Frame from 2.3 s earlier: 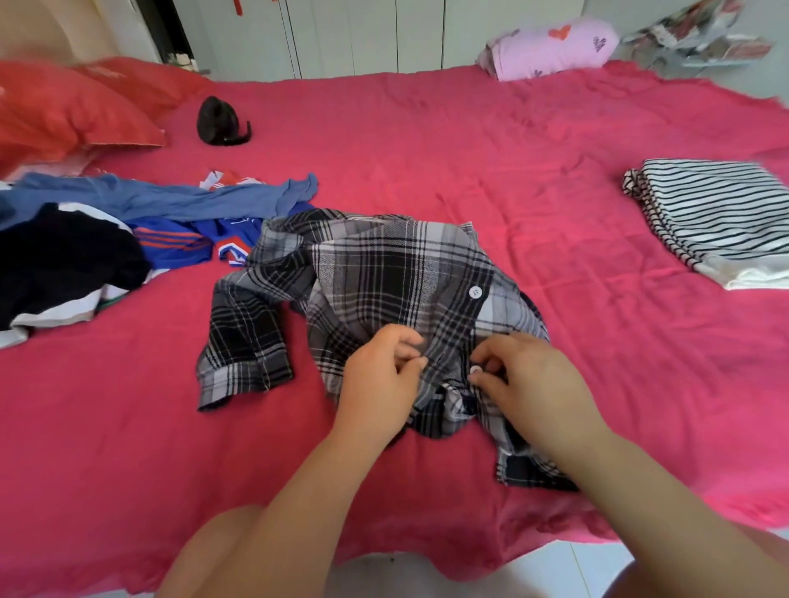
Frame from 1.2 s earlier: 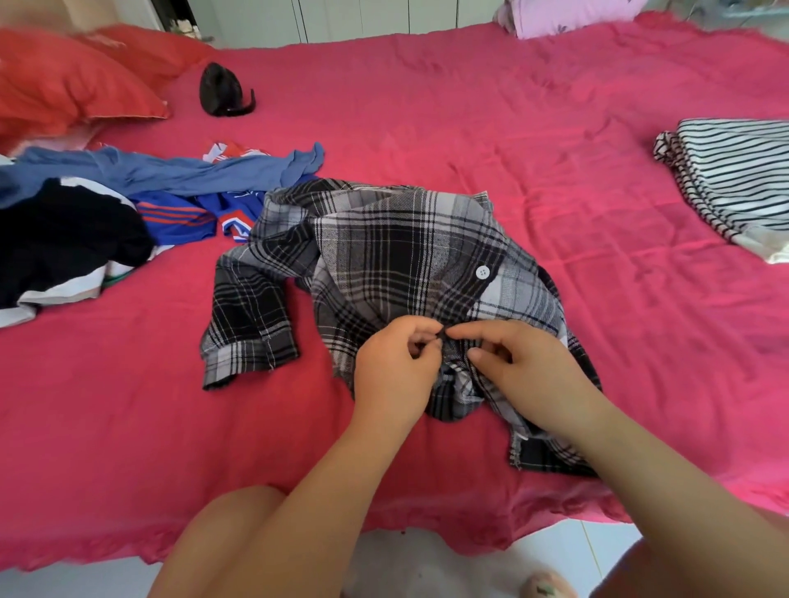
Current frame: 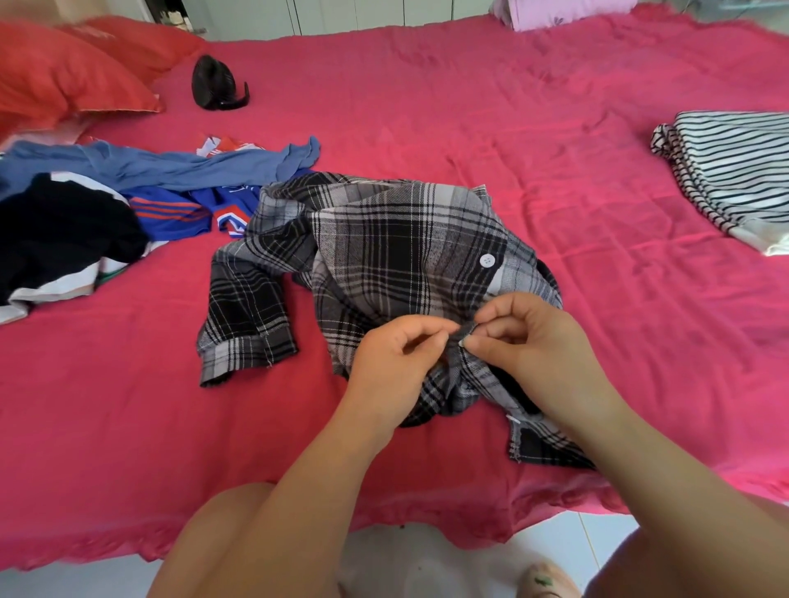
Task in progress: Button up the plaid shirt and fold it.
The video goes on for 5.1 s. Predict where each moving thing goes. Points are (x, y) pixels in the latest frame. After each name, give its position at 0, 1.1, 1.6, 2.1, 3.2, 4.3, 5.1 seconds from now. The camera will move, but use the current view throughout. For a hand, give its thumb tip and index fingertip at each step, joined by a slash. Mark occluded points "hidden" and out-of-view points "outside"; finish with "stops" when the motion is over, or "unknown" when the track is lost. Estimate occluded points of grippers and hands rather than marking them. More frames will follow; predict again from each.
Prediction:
left hand: (447, 331)/(468, 324) (471, 343)/(464, 340) (461, 332)/(467, 347) (427, 298)/(435, 315) (454, 326)/(454, 322) (461, 360)/(463, 354) (465, 362)/(463, 343)
right hand: (457, 341)/(473, 319) (465, 331)/(481, 308) (468, 322)/(482, 300) (481, 377)/(483, 364) (487, 339)/(501, 346) (462, 371)/(482, 353) (460, 359)/(485, 340)

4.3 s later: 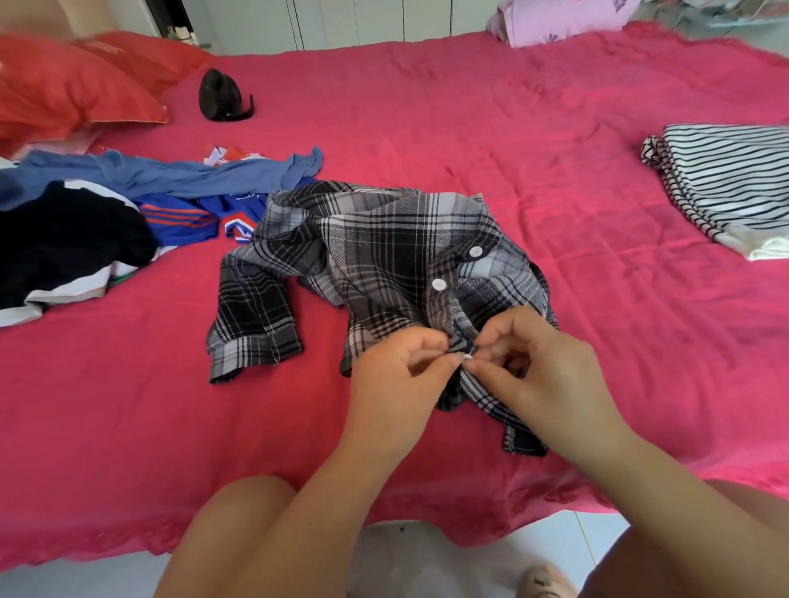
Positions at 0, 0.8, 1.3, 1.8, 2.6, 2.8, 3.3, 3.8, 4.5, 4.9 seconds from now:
black and grey plaid shirt: (401, 284) (405, 284) (409, 284) (406, 287) (476, 204) (460, 192) (433, 264) (423, 268) (436, 329) (441, 335)
left hand: (459, 355)/(461, 348) (463, 357)/(462, 339) (463, 350)/(446, 332) (434, 342)/(422, 313) (429, 76)/(396, 121) (427, 63)/(402, 66) (438, 284)/(406, 243) (396, 256)/(388, 278) (433, 154)/(418, 126) (385, 286)/(411, 267)
right hand: (460, 366)/(479, 347) (459, 354)/(481, 336) (469, 354)/(488, 332) (471, 353)/(491, 295) (534, 113)/(542, 101) (509, 76)/(516, 30) (498, 290)/(515, 242) (517, 279)/(494, 261) (465, 269)/(447, 224) (504, 276)/(495, 238)

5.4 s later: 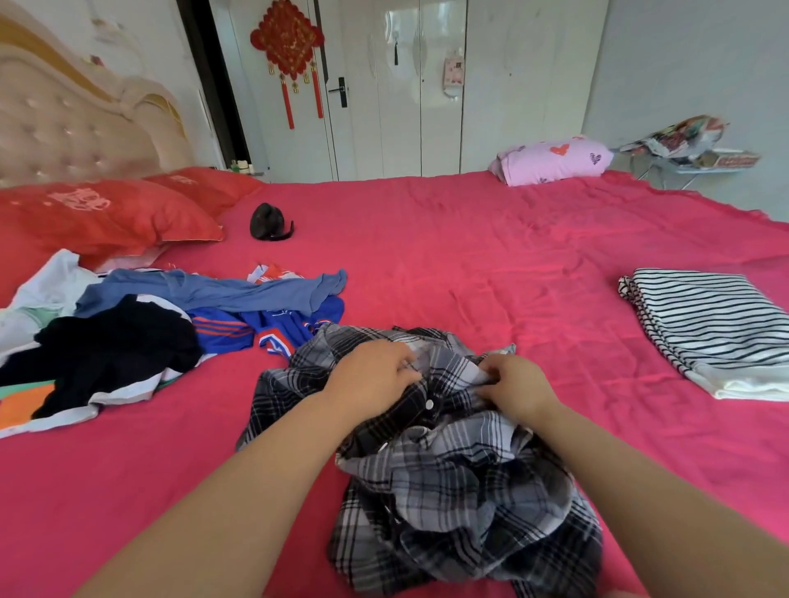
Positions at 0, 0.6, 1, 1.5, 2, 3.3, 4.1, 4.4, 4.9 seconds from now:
black and grey plaid shirt: (438, 456) (418, 404) (386, 387) (441, 397) (440, 448) (475, 425) (480, 410) (482, 408) (475, 427)
left hand: (420, 366)/(414, 352) (400, 269)/(400, 259) (350, 239)/(355, 228) (351, 269)/(349, 270) (519, 409)/(515, 351) (516, 293)/(509, 284) (620, 360)/(616, 367) (635, 324)/(626, 289) (568, 328)/(568, 315)
right hand: (477, 388)/(476, 382) (446, 373)/(432, 318) (441, 397)/(442, 413) (527, 308)/(539, 304) (578, 372)/(560, 351) (710, 343)/(703, 344) (741, 341)/(740, 345) (756, 336)/(775, 325) (681, 379)/(676, 373)

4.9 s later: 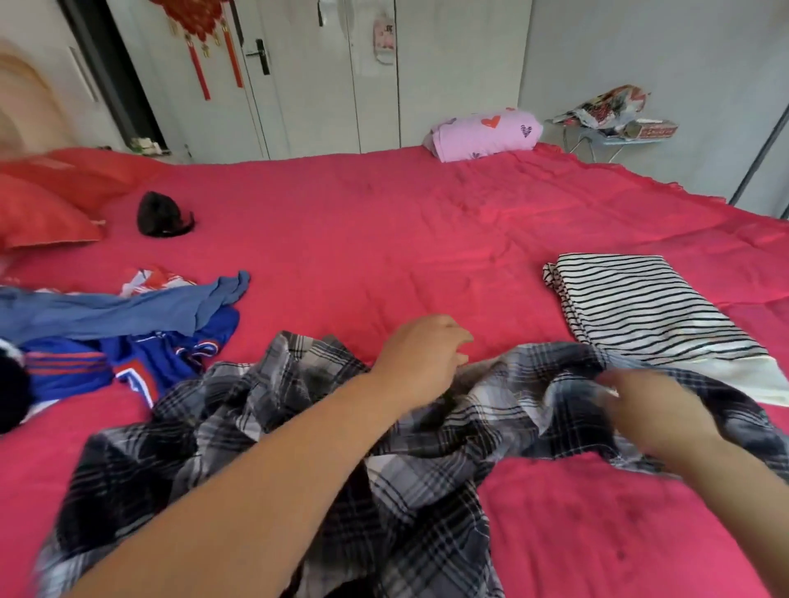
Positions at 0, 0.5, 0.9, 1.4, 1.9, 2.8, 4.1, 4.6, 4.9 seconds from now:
black and grey plaid shirt: (370, 475) (368, 434) (383, 346) (391, 370) (375, 371) (331, 367) (328, 378) (342, 403) (307, 397)
left hand: (470, 349)/(473, 329) (336, 357)/(315, 346) (333, 223)/(328, 226) (391, 315)/(388, 295) (312, 293)/(317, 285) (278, 321)/(257, 328) (266, 325)/(266, 307) (258, 472)/(249, 417) (243, 434)/(224, 389)
right hand: (598, 392)/(593, 383) (417, 333)/(427, 329) (429, 240)/(431, 254) (410, 309)/(413, 295) (407, 311)/(411, 305) (345, 275)/(346, 268) (298, 329)/(298, 314) (318, 462)/(304, 409) (349, 375)/(317, 356)

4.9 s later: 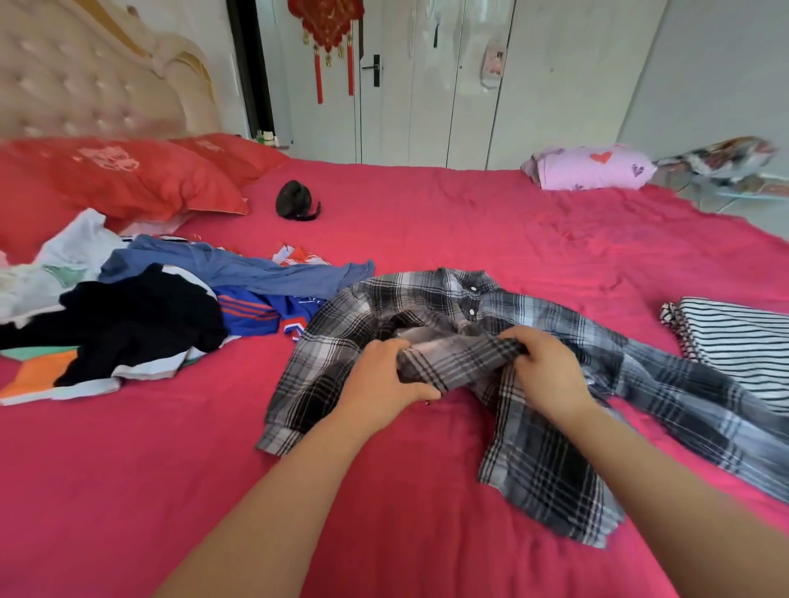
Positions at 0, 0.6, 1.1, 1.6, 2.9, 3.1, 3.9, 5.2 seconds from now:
black and grey plaid shirt: (487, 370) (491, 369) (482, 367) (505, 379) (469, 379) (468, 396) (483, 391) (476, 339)
left hand: (435, 387)/(413, 350) (437, 377)/(430, 309) (405, 352)/(417, 351) (443, 330)/(445, 324) (317, 379)/(341, 342) (286, 454)/(299, 435) (352, 381)/(371, 369) (445, 294)/(444, 274)
right hand: (527, 359)/(496, 339) (516, 367)/(500, 359) (515, 385)/(479, 369) (413, 389)/(413, 391) (445, 415)/(445, 404) (484, 467)/(481, 444) (580, 480)/(550, 467) (529, 323)/(524, 319)

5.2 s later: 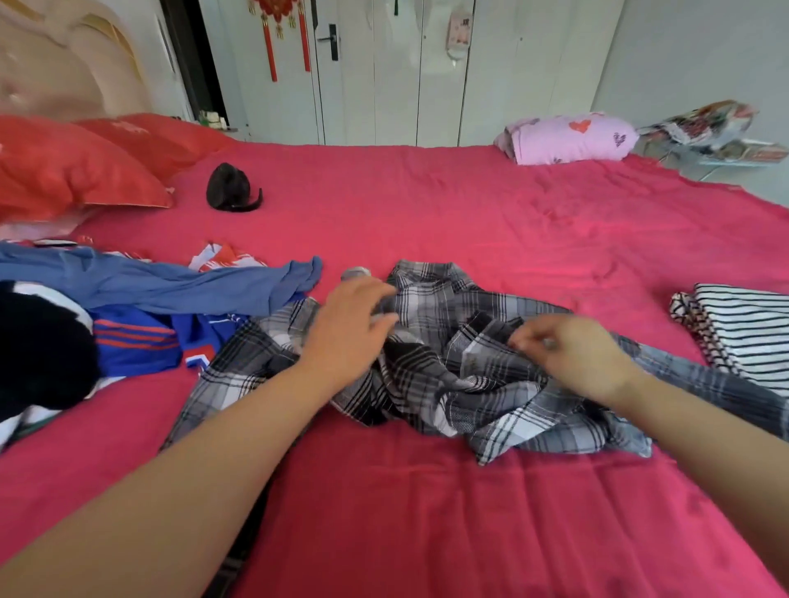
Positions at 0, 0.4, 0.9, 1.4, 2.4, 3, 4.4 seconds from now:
black and grey plaid shirt: (444, 367) (452, 366) (457, 404) (455, 446) outside (444, 565) (460, 575)
left hand: (396, 308)/(395, 278) (390, 418)/(420, 357) (378, 382)/(350, 405) (473, 585)/(454, 540) outside (324, 525)/(310, 468) outside
right hand: (515, 341)/(507, 334) (539, 447)/(509, 390) (644, 394)/(647, 413) (575, 543)/(564, 542) outside (567, 589)/(562, 556) outside

